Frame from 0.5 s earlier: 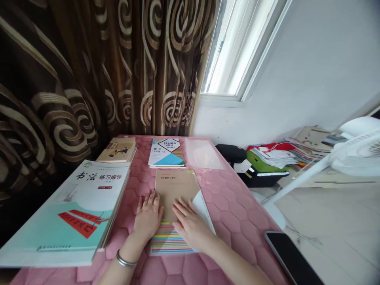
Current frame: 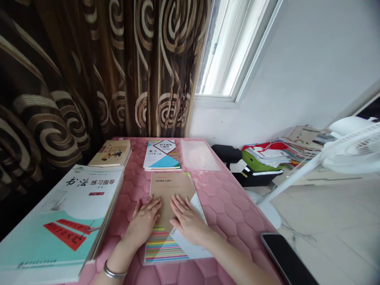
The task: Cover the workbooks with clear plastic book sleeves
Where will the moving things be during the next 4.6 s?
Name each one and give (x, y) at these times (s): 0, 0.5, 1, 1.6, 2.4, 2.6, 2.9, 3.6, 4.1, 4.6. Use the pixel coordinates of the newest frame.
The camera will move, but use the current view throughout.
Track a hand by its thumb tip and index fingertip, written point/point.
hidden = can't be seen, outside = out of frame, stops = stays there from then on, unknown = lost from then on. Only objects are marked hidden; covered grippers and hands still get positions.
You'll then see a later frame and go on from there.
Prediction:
left hand: (155, 215)/(163, 204) (155, 215)/(162, 205) (157, 218)/(161, 204) (153, 217)/(146, 207) unknown
right hand: (172, 218)/(170, 201) (167, 200)/(165, 188) (159, 190)/(159, 179) (175, 202)/(182, 189) (195, 187)/(177, 189) (191, 190)/(181, 193) (186, 193)/(181, 191) (193, 189)/(192, 183) (192, 191)/(189, 186) (192, 191)/(189, 187)

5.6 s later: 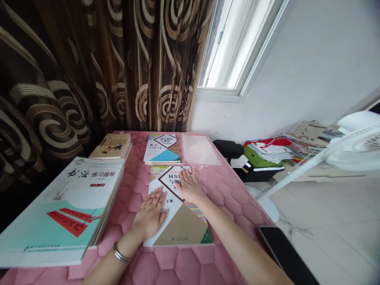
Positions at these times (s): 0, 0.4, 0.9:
left hand: (166, 210)/(166, 193) (166, 209)/(166, 192) (183, 245)/(188, 220)
right hand: (174, 184)/(179, 173) (186, 220)/(182, 201) (193, 215)/(184, 201)

